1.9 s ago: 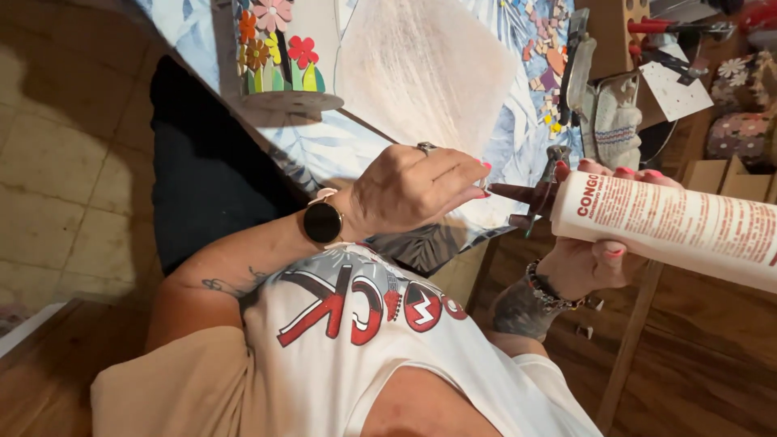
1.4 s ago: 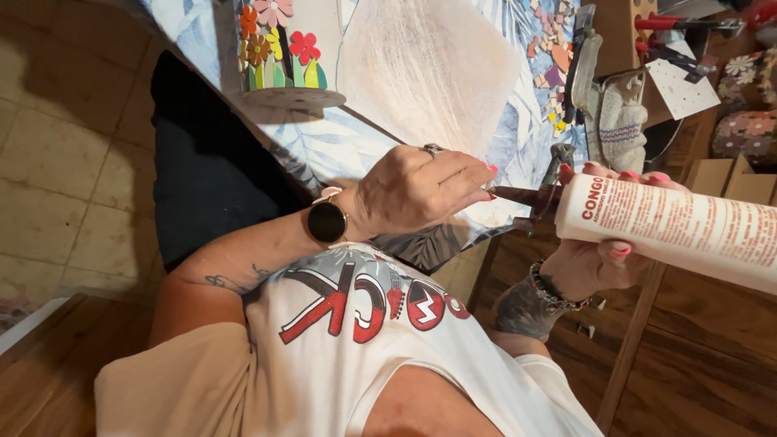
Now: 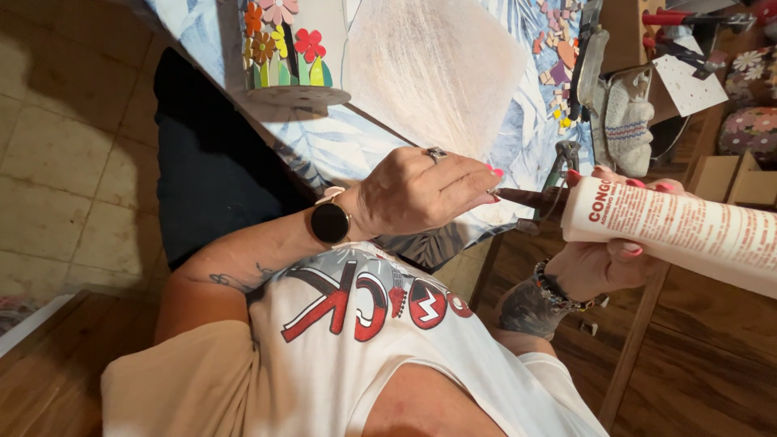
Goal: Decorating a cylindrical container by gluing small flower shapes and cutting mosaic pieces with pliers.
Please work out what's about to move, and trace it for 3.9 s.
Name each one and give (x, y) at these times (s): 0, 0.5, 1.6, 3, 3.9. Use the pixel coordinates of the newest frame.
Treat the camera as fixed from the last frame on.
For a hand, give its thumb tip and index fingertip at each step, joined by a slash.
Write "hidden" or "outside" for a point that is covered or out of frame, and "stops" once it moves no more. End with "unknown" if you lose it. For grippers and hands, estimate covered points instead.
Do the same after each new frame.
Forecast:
white glue bottle with brown nozzle: (668, 227) (668, 230) (670, 229) (672, 236) (598, 184)
tiny black mosaic sliver with pale back: (493, 192) (491, 192) (488, 192) (488, 199) (534, 199)
left hand: (497, 197)/(496, 176) (495, 198)/(495, 176) (491, 199)/(491, 176) (492, 206)/(489, 185) (534, 203)/(537, 188)
right hand: (640, 249)/(665, 196) (641, 244)/(659, 199) (642, 257)/(670, 192) (650, 263)/(670, 209) (607, 202)/(574, 171)

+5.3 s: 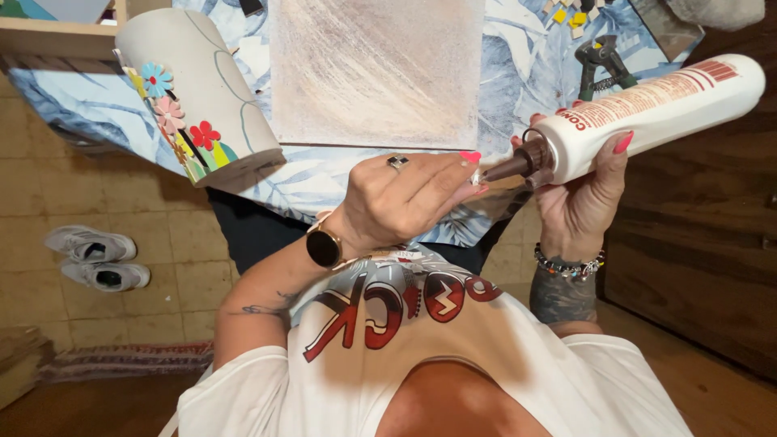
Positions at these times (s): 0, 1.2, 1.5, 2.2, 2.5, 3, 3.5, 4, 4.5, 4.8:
white glue bottle with brown nozzle: (637, 118) (648, 124) (598, 120) (687, 60) (691, 40) (755, 59) (724, 49) (685, 59) (660, 20) (660, 20)
tiny black mosaic sliver with pale back: (476, 177) (481, 162) (492, 161) (497, 190) hidden hidden hidden hidden hidden (373, 140)
left hand: (480, 182)/(472, 166) (476, 159)/(470, 148) (494, 169)/(491, 151) (494, 197)/(499, 186) (470, 197)/(480, 195) (491, 209)/(499, 210) (485, 207)/(494, 207) (451, 188)/(465, 193) (389, 142)/(413, 141) (365, 135)/(382, 140)
right hand: (612, 146)/(584, 107) (605, 138)/(592, 107) (616, 126)/(568, 112) (700, 38)/(680, 38) (688, 57)/(713, 22) outside/(740, 27) (747, 55)/(732, 11) (675, 72)/(693, 50) (478, 122)/(506, 98) (372, 149)/(383, 131)

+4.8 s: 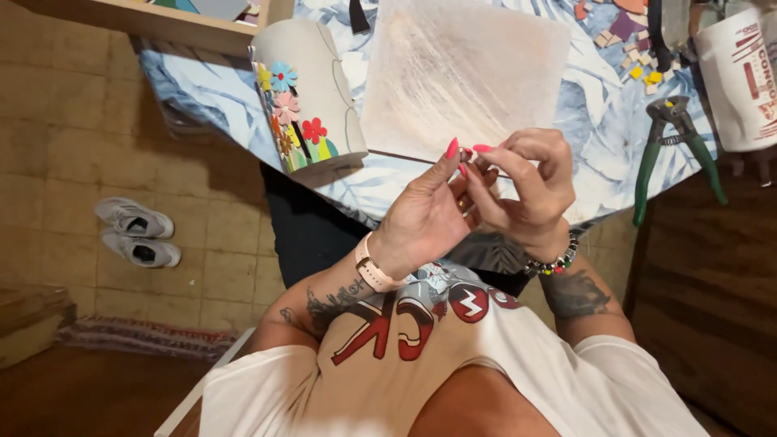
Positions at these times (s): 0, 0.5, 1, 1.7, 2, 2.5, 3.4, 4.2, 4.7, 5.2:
tiny black mosaic sliver with pale back: (467, 153) (457, 152) (394, 137) (307, 115) (310, 115) (309, 114) (310, 114) (310, 115) (300, 111) (300, 111)
left hand: (458, 148)/(471, 155) (449, 143)/(470, 150) (446, 185)/(482, 165) (202, 196)/(247, 134) (228, 175)/(262, 120) (235, 171)/(262, 116) (240, 160)/(271, 112) (242, 160)/(273, 115) (247, 156)/(278, 113) (251, 158)/(281, 113)
right hand: (467, 161)/(485, 145) (455, 151)/(461, 146) (466, 140)/(479, 133) (300, 125)/(288, 101) (300, 120)/(291, 101) (302, 121)/(291, 101) (313, 107)/(292, 96) (325, 113)/(312, 101) (326, 119)/(310, 105) (323, 118)/(307, 105)

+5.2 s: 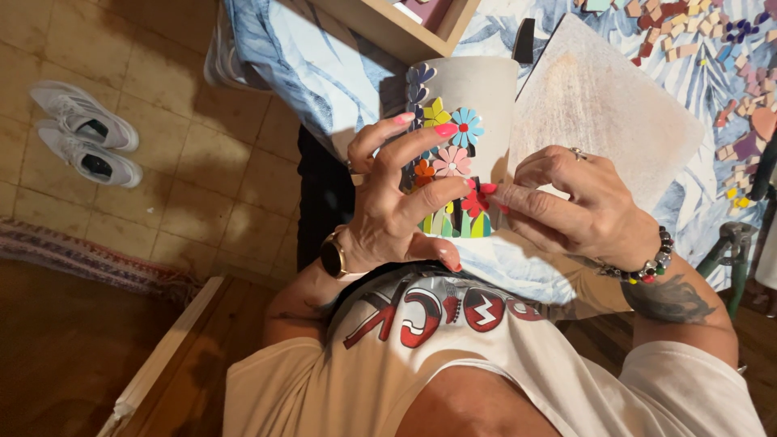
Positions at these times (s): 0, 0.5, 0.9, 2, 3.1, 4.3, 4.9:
left hand: (456, 271)/(466, 188) (455, 269)/(466, 186) (447, 271)/(450, 178) (447, 258)/(455, 202) (469, 252)/(493, 193) (483, 302)/(493, 264) (646, 337)/(587, 318)
right hand: (508, 208)/(493, 184) (505, 211)/(492, 185) (493, 211)/(494, 185) (597, 196)/(610, 178) (565, 200)/(549, 194) (545, 196)/(527, 178) (667, 268)/(644, 263)

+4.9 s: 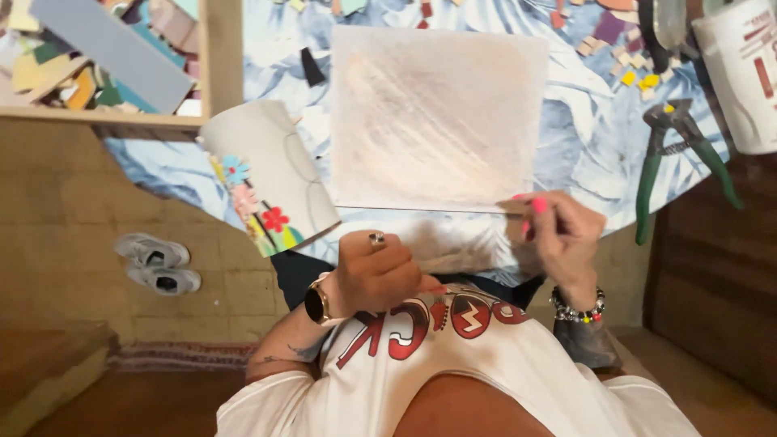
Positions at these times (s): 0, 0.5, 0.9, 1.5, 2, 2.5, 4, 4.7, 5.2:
small dark mosaic tile piece: hidden hidden hidden hidden hidden hidden (415, 160) (466, 204) (459, 214)
left hand: (440, 284)/(404, 283) (465, 244)/(463, 243) (461, 209)/(478, 186) (498, 288)/(512, 255) (476, 336)/(528, 278) (483, 292)/(508, 267) (428, 249)/(428, 216) (459, 201)/(456, 200) (447, 215)/(447, 210)
right hand: (533, 197)/(518, 201) (570, 206)/(538, 221) (488, 263)/(449, 241) (479, 307)/(487, 285) (529, 280)/(515, 256) (523, 243)/(504, 250) (420, 154)/(417, 166) (471, 194)/(461, 192) (466, 204)/(454, 212)

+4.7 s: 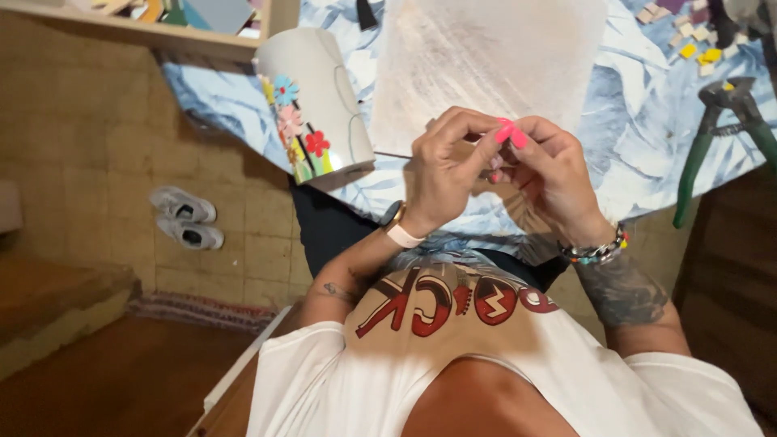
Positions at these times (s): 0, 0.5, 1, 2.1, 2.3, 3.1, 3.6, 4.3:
green-handled mosaic pliers: (728, 127) (728, 127) (728, 127) (735, 141) (691, 135) (593, 171) stops
small dark mosaic tile piece: (506, 142) (499, 147) hidden (527, 145) (533, 141) (551, 151) (551, 159) (548, 160)
left hand: (502, 130)/(499, 131) (489, 138)/(488, 139) (515, 155)/(501, 173) (521, 138)/(508, 164) (528, 131)/(517, 161) (550, 142)/(524, 162) (548, 150)/(525, 166) (546, 151)/(522, 170)
right hand: (512, 136)/(501, 138) (507, 140)/(492, 152) (635, 127)/(631, 132) (716, 171)/(731, 152) (651, 175)/(636, 170) (637, 196)/(614, 158) (633, 203)/(611, 155) (633, 197)/(619, 180)

